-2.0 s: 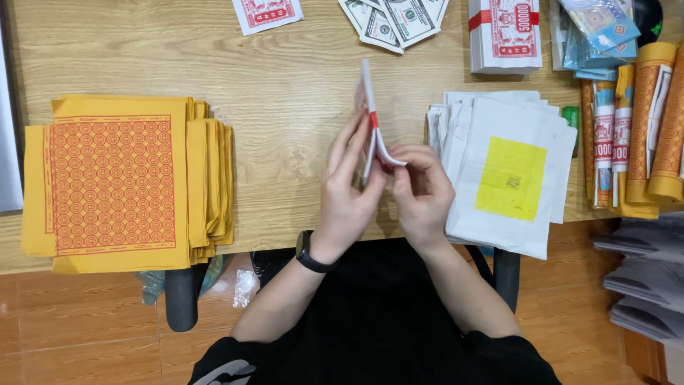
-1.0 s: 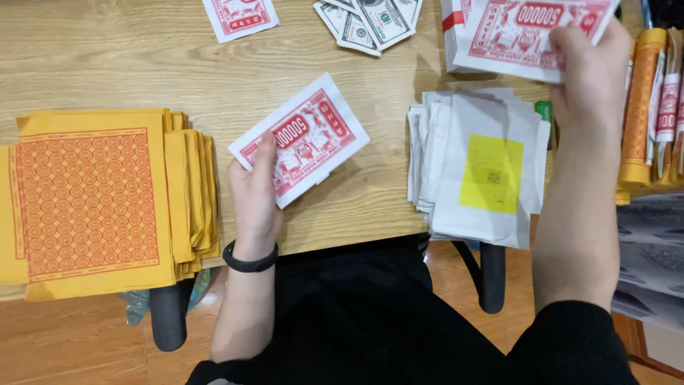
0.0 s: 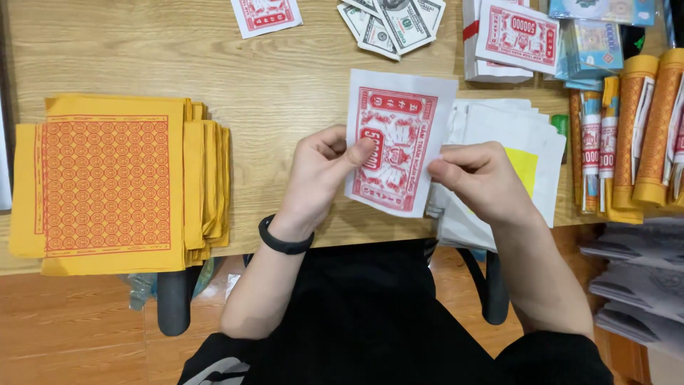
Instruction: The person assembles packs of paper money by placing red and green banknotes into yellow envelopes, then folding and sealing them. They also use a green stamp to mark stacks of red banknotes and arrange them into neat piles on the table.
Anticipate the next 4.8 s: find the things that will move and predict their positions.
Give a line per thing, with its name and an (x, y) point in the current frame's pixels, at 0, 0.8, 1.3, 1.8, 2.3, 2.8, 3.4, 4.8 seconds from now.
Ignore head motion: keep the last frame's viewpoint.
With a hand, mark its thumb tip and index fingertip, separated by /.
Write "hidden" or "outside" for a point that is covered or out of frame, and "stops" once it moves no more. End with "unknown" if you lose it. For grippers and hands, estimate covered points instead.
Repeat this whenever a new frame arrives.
large stack of red banknotes: (398, 143) (421, 110) (378, 156) (375, 161) (381, 170) (363, 160) (367, 167) (344, 135)
green lighter-shaped stamp: (559, 126) (559, 126) (559, 126) (600, 70) (559, 103) (374, 173) (363, 209) (327, 148)
left hand: (374, 139)/(373, 136) (338, 123)/(332, 89) (349, 138)/(401, 114) (363, 139)/(404, 120) (365, 157)/(410, 123) (355, 143)/(394, 113) (347, 129)/(395, 105) (297, 120)/(354, 95)
right hand: (429, 165)/(420, 169) (447, 133)/(442, 129) (568, 102)/(565, 117) (611, 66)/(606, 63) (574, 110)/(579, 90) (387, 176)/(381, 157) (381, 205)/(362, 192) (338, 161)/(339, 144)

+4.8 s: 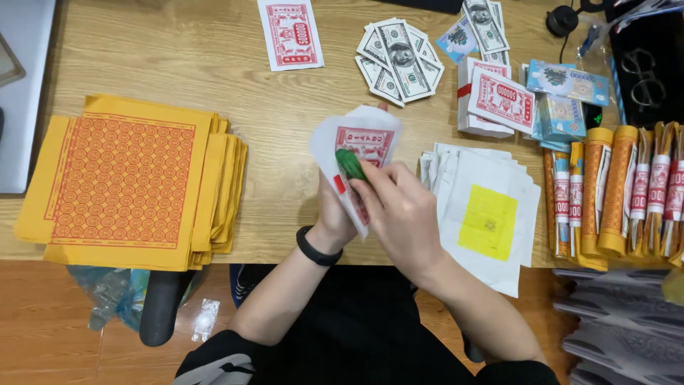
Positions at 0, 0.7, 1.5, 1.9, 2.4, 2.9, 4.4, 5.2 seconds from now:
large stack of red banknotes: (358, 160) (379, 172) (369, 182) (364, 174) (361, 182) (359, 183) (354, 181) (365, 190)
green lighter-shaped stamp: (351, 166) (368, 194) (374, 215) (352, 184) (394, 167) (351, 198) (347, 186) (352, 205)
left hand: (320, 143)/(371, 128) (342, 143)/(390, 111) (368, 154)/(395, 148) (317, 142)/(370, 113) (344, 151)/(377, 125) (321, 144)/(373, 116) (320, 158)/(358, 126) (331, 157)/(369, 134)
right hand: (358, 178)/(361, 163) (386, 194)/(376, 186) (400, 207)/(380, 196) (365, 196)/(365, 180) (395, 187)/(390, 163) (368, 197)/(358, 187) (350, 201)/(358, 190) (371, 198)/(364, 191)

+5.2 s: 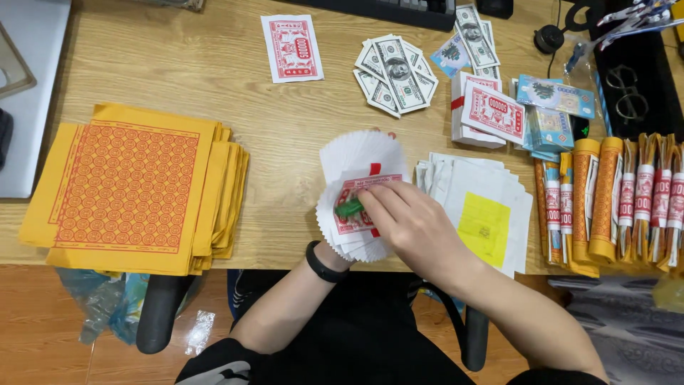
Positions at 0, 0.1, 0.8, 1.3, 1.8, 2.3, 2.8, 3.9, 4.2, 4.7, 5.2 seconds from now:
large stack of red banknotes: (363, 195) (363, 190) (364, 195) (356, 194) (352, 192) (352, 186) (363, 181) (354, 189) (359, 187) (356, 195) (355, 199)
green lighter-shaped stamp: (351, 207) (352, 187) (376, 222) (348, 183) (372, 220) (352, 199) (362, 194) (346, 194) (359, 187) (397, 208) (342, 203)
left hand: (331, 163)/(367, 141) (331, 162)/(367, 142) (336, 154)/(373, 147) (335, 153)/(375, 153) (322, 151)/(365, 158) (322, 146)/(370, 159) (328, 148)/(381, 171) (324, 162)/(372, 164) (329, 162)/(378, 159) (334, 168)/(371, 168) (338, 164)/(379, 166)
right hand: (369, 201)/(363, 195) (363, 199)/(363, 188) (390, 211)/(377, 202) (349, 201)/(358, 188) (385, 212)/(370, 203) (369, 199)/(361, 191) (363, 211)/(367, 198) (355, 202)/(360, 190) (357, 204)/(359, 192) (407, 203)/(400, 187) (357, 196)/(361, 194)

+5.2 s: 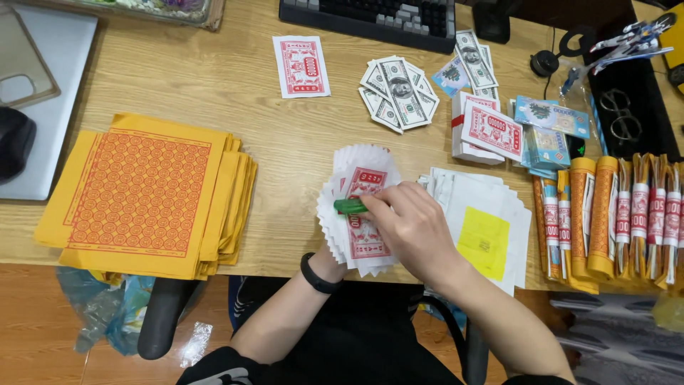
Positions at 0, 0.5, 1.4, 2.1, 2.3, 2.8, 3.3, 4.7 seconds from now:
large stack of red banknotes: (359, 209) (369, 200) (392, 168) (365, 190) (365, 186) (349, 177) (342, 169) (337, 197)
green lighter-shaped stamp: (351, 206) (372, 193) (386, 184) (554, 168) (569, 201) (549, 209) (530, 216) (530, 216)
left hand: (344, 175)/(382, 178) (351, 174)/(377, 177) (388, 197)/(384, 156) (348, 193)/(345, 176) (348, 191)/(343, 174) (338, 186)/(327, 166) (335, 179)/(320, 165) (365, 219)/(351, 208)
right hand: (362, 204)/(366, 202) (366, 211)/(371, 195) (378, 190)/(395, 180) (539, 181)/(555, 170) (559, 209)/(581, 198) (521, 197)/(522, 195) (360, 209)/(369, 180) (393, 197)/(386, 179)

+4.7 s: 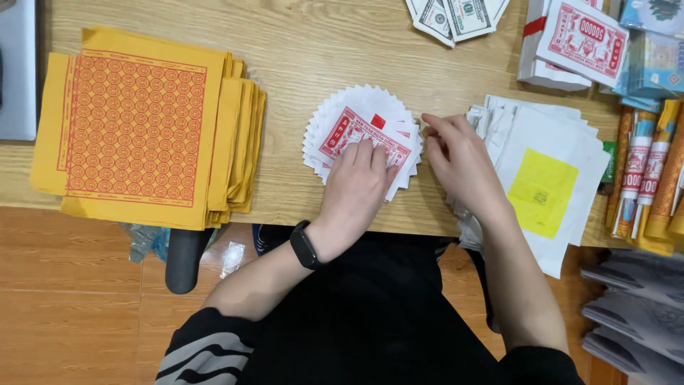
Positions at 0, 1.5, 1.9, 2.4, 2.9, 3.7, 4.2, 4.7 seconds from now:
small bunch of red banknotes with red band marks: hidden (380, 141) (390, 147) (425, 126) (427, 34) (412, 48) (430, 25) (426, 25)
left hand: (394, 168)/(378, 153) (376, 155)/(374, 129) (373, 137)/(364, 136) (378, 96)/(380, 94) (378, 34)/(391, 2) (382, 43)/(391, 9) (379, 29)/outside (393, 49)/(390, 11)
right hand: (432, 141)/(424, 117) (405, 137)/(394, 95) (438, 141)/(433, 75) (430, 130)/(446, 103) (437, 48)/(449, 27) (428, 46)/(429, 22) (455, 18)/(464, 4) (441, 24)/(446, 14)

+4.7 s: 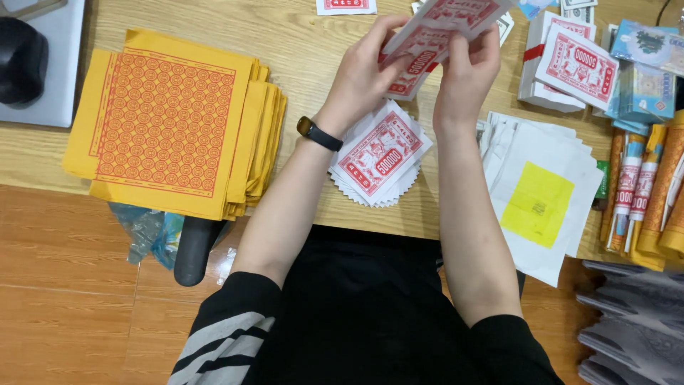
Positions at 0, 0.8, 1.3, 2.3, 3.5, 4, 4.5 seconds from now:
small bunch of red banknotes with red band marks: (440, 37) (426, 34) (415, 38) outside hidden hidden outside
left hand: (409, 58)/(409, 23) (394, 20)/(391, 9) (370, 32)/(379, 11) outside (372, 166)/(374, 157) (365, 170)/(369, 163) (368, 178)/(374, 166)
right hand: (454, 37)/(459, 28) (467, 37)/(481, 13) (435, 51)/(438, 41) outside (431, 51)/(420, 45) (403, 124)/(399, 96) (408, 123)/(407, 113)

